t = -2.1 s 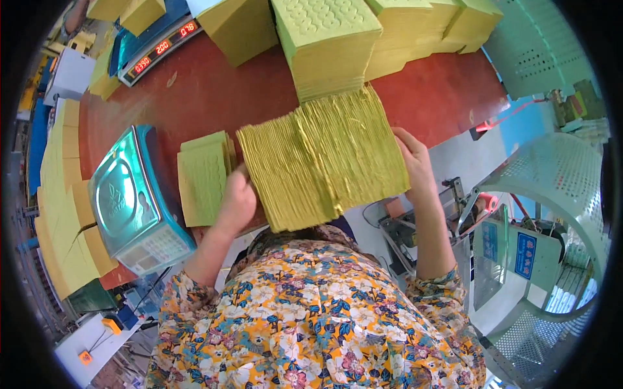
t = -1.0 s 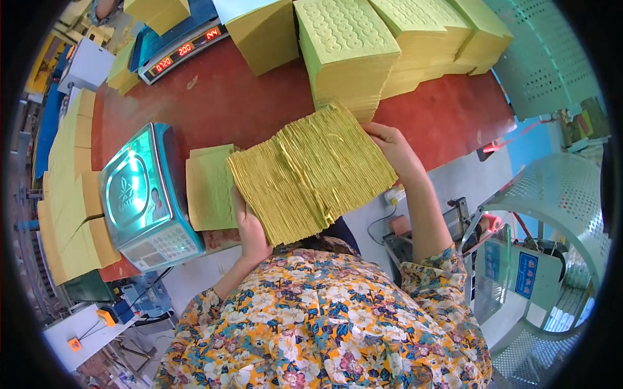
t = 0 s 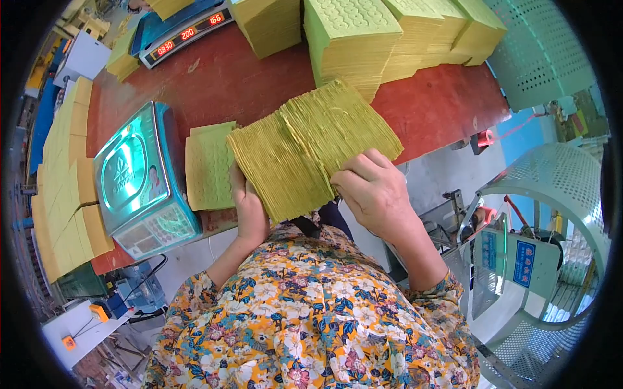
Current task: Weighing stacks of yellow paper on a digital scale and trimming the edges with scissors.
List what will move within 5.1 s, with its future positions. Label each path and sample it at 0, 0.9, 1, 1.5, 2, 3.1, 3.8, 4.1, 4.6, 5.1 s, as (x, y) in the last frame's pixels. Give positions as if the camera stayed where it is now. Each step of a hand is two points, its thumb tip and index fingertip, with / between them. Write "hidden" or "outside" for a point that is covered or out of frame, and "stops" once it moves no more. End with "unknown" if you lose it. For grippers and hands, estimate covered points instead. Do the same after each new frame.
tall stack of yellow paper: (311, 149) (311, 148) (311, 150) (310, 148) (311, 149) (335, 140) (357, 164) (358, 161) (348, 161) (267, 92)
left hand: (266, 188)/(255, 165) (271, 189)/(258, 163) (256, 177)/(249, 158) (260, 178)/(251, 157) (254, 178)/(249, 160) (295, 133)/(297, 104) (329, 111)/(331, 90) (327, 121)/(319, 92) (318, 180)/(315, 158) (233, 110)/(245, 106)
right hand: (347, 192)/(341, 182) (330, 195)/(335, 192) (341, 234)/(343, 227) (330, 178)/(340, 179) (391, 213)/(387, 204) (375, 170)/(355, 164) (380, 195)/(354, 187) (370, 188)/(347, 184) (374, 189)/(365, 181) (326, 139)/(326, 125)

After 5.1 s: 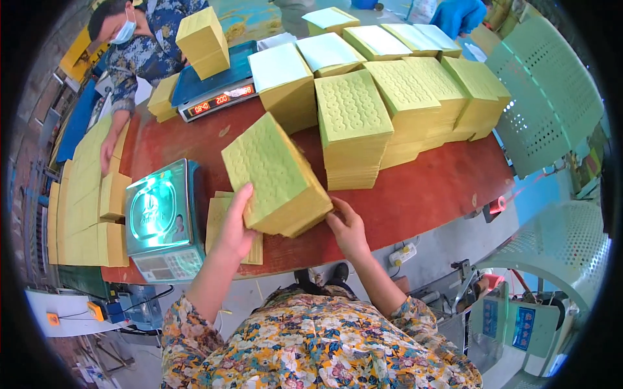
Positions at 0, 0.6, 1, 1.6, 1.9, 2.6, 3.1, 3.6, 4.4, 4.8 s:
tall stack of yellow paper: (276, 179) (288, 147) (287, 139) (296, 140) (298, 145) stops
short stack of yellow paper: (110, 244) (110, 244) (110, 244) (110, 244) (110, 244) (110, 244) (110, 244) (117, 242) (139, 277) (121, 262)
left hand: (249, 190)/(260, 183) (261, 148)/(275, 154) (256, 138)/(277, 145) (300, 194)/(295, 184) (301, 193)/(290, 179) (198, 292)/(193, 277) (111, 279)/(110, 273) (106, 236)/(102, 230) (120, 282)/(114, 267) (114, 273)/(122, 264)
right hand: (328, 217)/(330, 204) (301, 209)/(307, 203) (366, 199)/(371, 186) (376, 178)/(379, 170) (375, 177)/(380, 172) (317, 237)/(315, 232) (164, 292)/(161, 292) (138, 291)/(135, 291) (146, 298)/(146, 290) (109, 300)/(107, 284)

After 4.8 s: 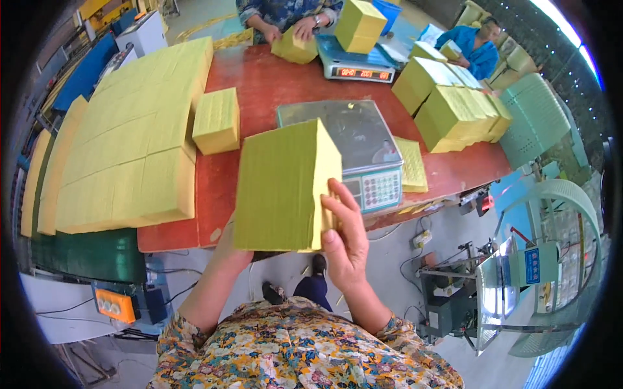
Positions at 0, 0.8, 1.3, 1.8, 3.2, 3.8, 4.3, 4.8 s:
short stack of yellow paper: (287, 187) (346, 120) stops
short stack of yellow paper: (217, 121) (217, 121) (217, 121) (219, 120) (236, 220) (242, 219) (364, 78) (359, 84)
left hand: (257, 209)/(264, 198) (340, 154)/(330, 130) (305, 158)/(292, 137) (229, 143)/(219, 134) (219, 237)/(228, 231) (204, 242)/(219, 231) (335, 64)/(333, 74) (336, 67)/(336, 84)
right hand: (327, 228)/(326, 199) (363, 120)/(361, 111) (277, 136)/(270, 118) (220, 103)/(230, 101) (256, 225)/(263, 202) (287, 222)/(282, 216) (394, 89)/(376, 90) (380, 95)/(365, 100)

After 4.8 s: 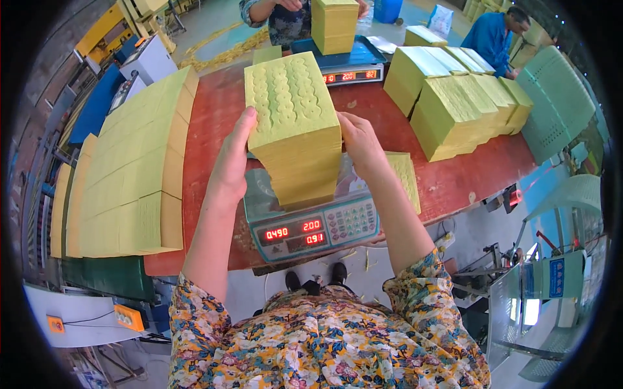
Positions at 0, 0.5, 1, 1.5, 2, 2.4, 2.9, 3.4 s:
left hand: (246, 108)/(271, 116) (234, 127)/(253, 122) (253, 139)/(276, 128) (248, 169)/(264, 150) (199, 211)/(227, 179) (191, 210)/(223, 181) (196, 191)/(226, 167) (218, 126)/(236, 116)
right hand: (332, 113)/(321, 119) (345, 116)/(332, 114) (328, 115)/(320, 111) (367, 162)/(340, 150) (396, 199)/(362, 187) (390, 195)/(355, 185) (372, 197)/(340, 194) (368, 162)/(353, 158)

